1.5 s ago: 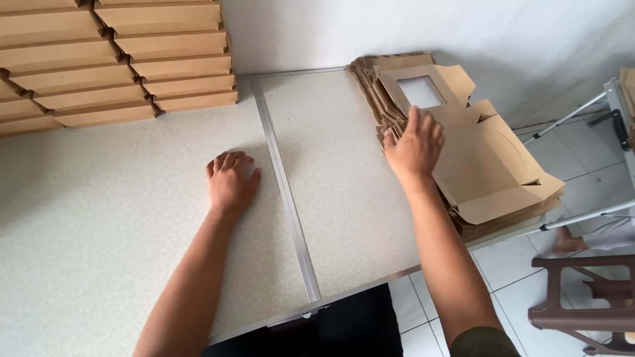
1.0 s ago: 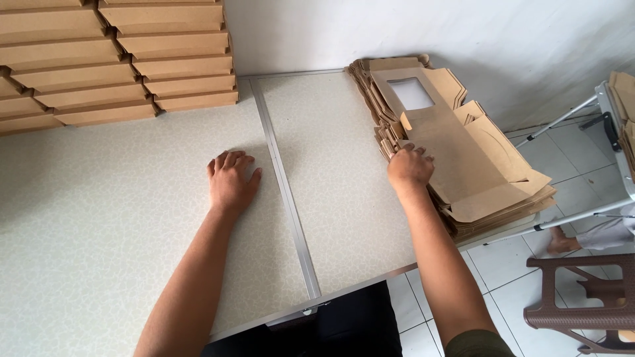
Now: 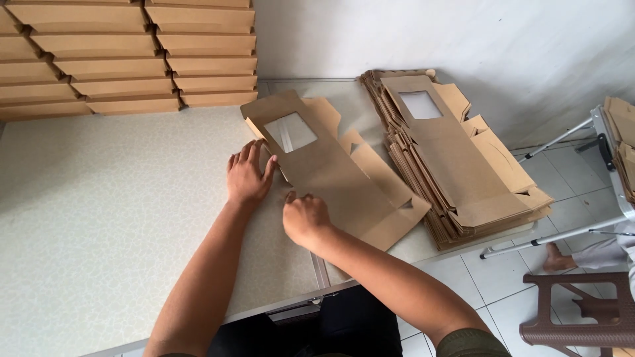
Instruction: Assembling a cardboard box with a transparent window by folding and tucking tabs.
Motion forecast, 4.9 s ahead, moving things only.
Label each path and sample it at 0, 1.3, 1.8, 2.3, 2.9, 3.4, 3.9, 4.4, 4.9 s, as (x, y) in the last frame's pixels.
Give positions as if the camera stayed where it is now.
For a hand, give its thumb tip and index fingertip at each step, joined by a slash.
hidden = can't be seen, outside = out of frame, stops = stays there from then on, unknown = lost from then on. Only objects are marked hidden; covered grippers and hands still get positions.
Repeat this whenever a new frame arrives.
brown cardboard box blank with window: (329, 178) (288, 193) (282, 205) stops
left hand: (276, 157)/(262, 141) (271, 179)/(251, 156) (267, 191)/(251, 171) (259, 184)/(243, 173) (264, 138)/(248, 118) (264, 144)/(258, 140) (260, 143)/(255, 132) (260, 144)/(250, 132) (256, 143)/(239, 132)
right hand: (291, 210)/(297, 199) (287, 190)/(292, 162) (279, 204)/(291, 179) (269, 157)/(279, 152) (279, 155)/(279, 141) (280, 144)/(274, 135) (286, 140)/(274, 133) (285, 141)/(284, 129) (281, 139)/(300, 128)

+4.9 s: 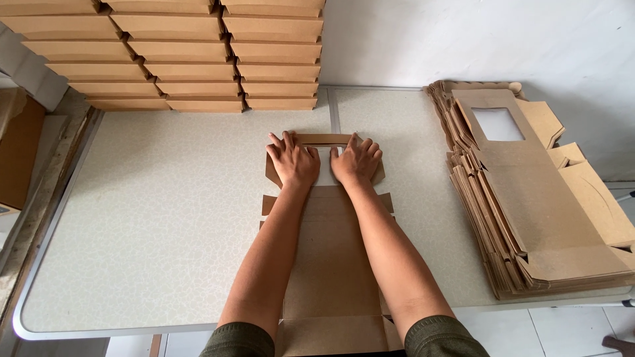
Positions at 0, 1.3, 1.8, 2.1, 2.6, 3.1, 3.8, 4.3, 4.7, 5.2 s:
left hand: (309, 149)/(294, 136) (318, 155)/(313, 142) (320, 154)/(312, 139) (348, 156)/(311, 137) (352, 165)/(311, 135) stops
right hand: (334, 147)/(355, 138) (343, 153)/(363, 137) (355, 173)/(364, 155) (343, 177)/(353, 160) (344, 199)/(362, 178) (339, 191)/(362, 171) (333, 176)/(358, 143) (335, 176)/(357, 136) (334, 185)/(357, 148) (339, 214)/(363, 174)

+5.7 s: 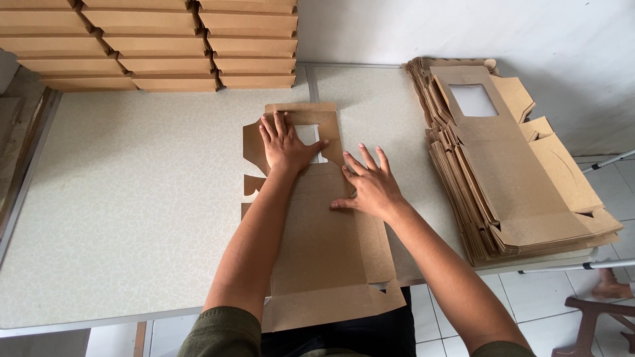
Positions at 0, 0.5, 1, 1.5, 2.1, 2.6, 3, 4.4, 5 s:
brown cardboard box blank with window: (312, 196) (305, 186) (301, 179) (299, 178) (298, 178) stops
left hand: (329, 143)/(287, 115) (321, 132)/(279, 105) (316, 141)/(295, 118) (325, 154)/(314, 133) (315, 148)/(313, 135) (319, 158)/(310, 135) (320, 156)/(311, 132) (318, 155)/(311, 132) (321, 150)/(309, 134)
right hand: (328, 208)/(345, 170) (319, 182)/(333, 157) (321, 168)/(332, 147) (352, 150)/(356, 148) (334, 160)/(330, 158) (322, 176)/(327, 158) (319, 182)/(330, 169) (344, 197)/(359, 168) (333, 202)/(324, 182)

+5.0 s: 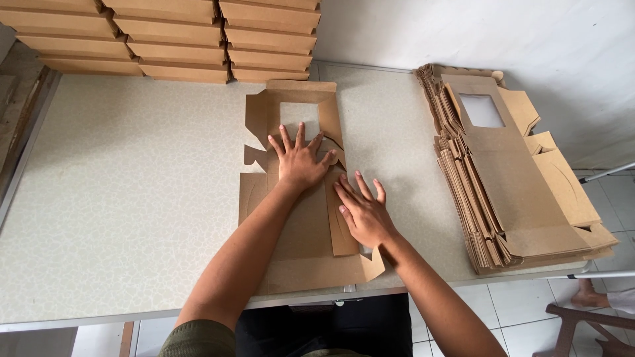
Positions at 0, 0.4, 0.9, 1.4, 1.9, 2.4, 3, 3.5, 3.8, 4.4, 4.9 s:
left hand: (334, 152)/(321, 135) (344, 179)/(323, 133) (342, 181)/(322, 134) (342, 181)/(322, 132) (340, 179)/(322, 133) (341, 179)/(321, 133) (342, 179)/(321, 134) (343, 180)/(325, 139) (339, 181)/(333, 157) (364, 280)/(346, 208) (356, 285)/(355, 212)
right hand: (342, 206)/(334, 184) (338, 205)/(347, 178) (332, 206)/(346, 179) (343, 212)/(346, 187) (371, 233)/(351, 216) (378, 256)/(353, 238) (378, 268)/(357, 253) (350, 265)/(359, 248) (350, 265)/(359, 248) (352, 260)/(351, 232) (353, 286)/(355, 238)

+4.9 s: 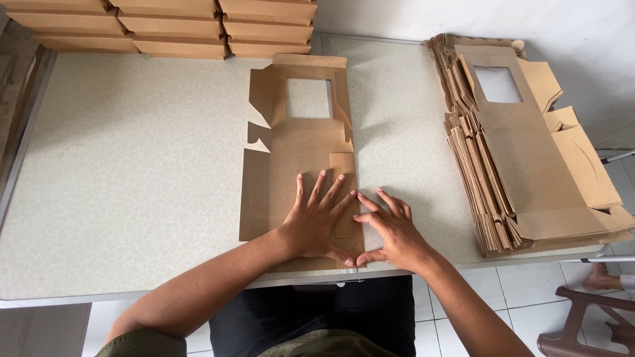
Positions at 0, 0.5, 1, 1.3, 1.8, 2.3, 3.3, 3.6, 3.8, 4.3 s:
brown cardboard box blank with window: (308, 157) (306, 159) (305, 161) (305, 159) (303, 170) (305, 172) (306, 159) stops
left hand: (356, 268)/(357, 194) (354, 270)/(356, 196) (354, 269)/(354, 195) (334, 207)/(326, 158) (244, 137)/(248, 115) (274, 134)/(278, 114) (276, 120)/(281, 107) (276, 114)/(276, 97) (277, 104)/(273, 84) (279, 87)/(271, 71)
right hand: (354, 268)/(357, 221) (353, 245)/(358, 219) (353, 198)/(356, 190) (349, 118)/(353, 102) (328, 139)/(332, 121) (321, 136)/(329, 124) (292, 130)/(289, 109) stops

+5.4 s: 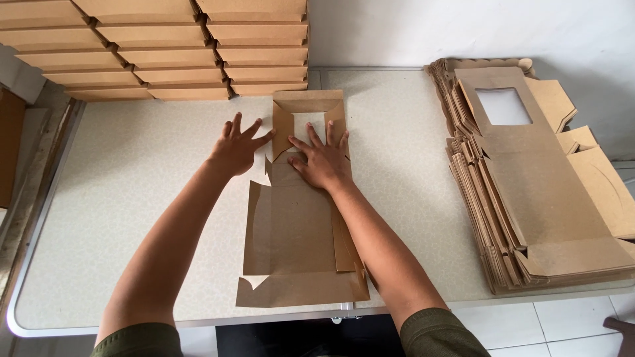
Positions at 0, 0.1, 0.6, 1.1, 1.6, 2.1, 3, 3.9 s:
left hand: (245, 149)/(272, 133) (242, 154)/(272, 140) (236, 177)/(270, 162) (262, 178)/(271, 160) (248, 183)/(269, 171) (252, 185)/(274, 172) (248, 186)/(270, 185) (275, 193)/(277, 179)
right hand: (289, 159)/(290, 139) (290, 159)/(290, 140) (288, 160)/(289, 140) (280, 161)/(290, 141) (290, 170)/(290, 140) (281, 173)/(290, 138) unknown

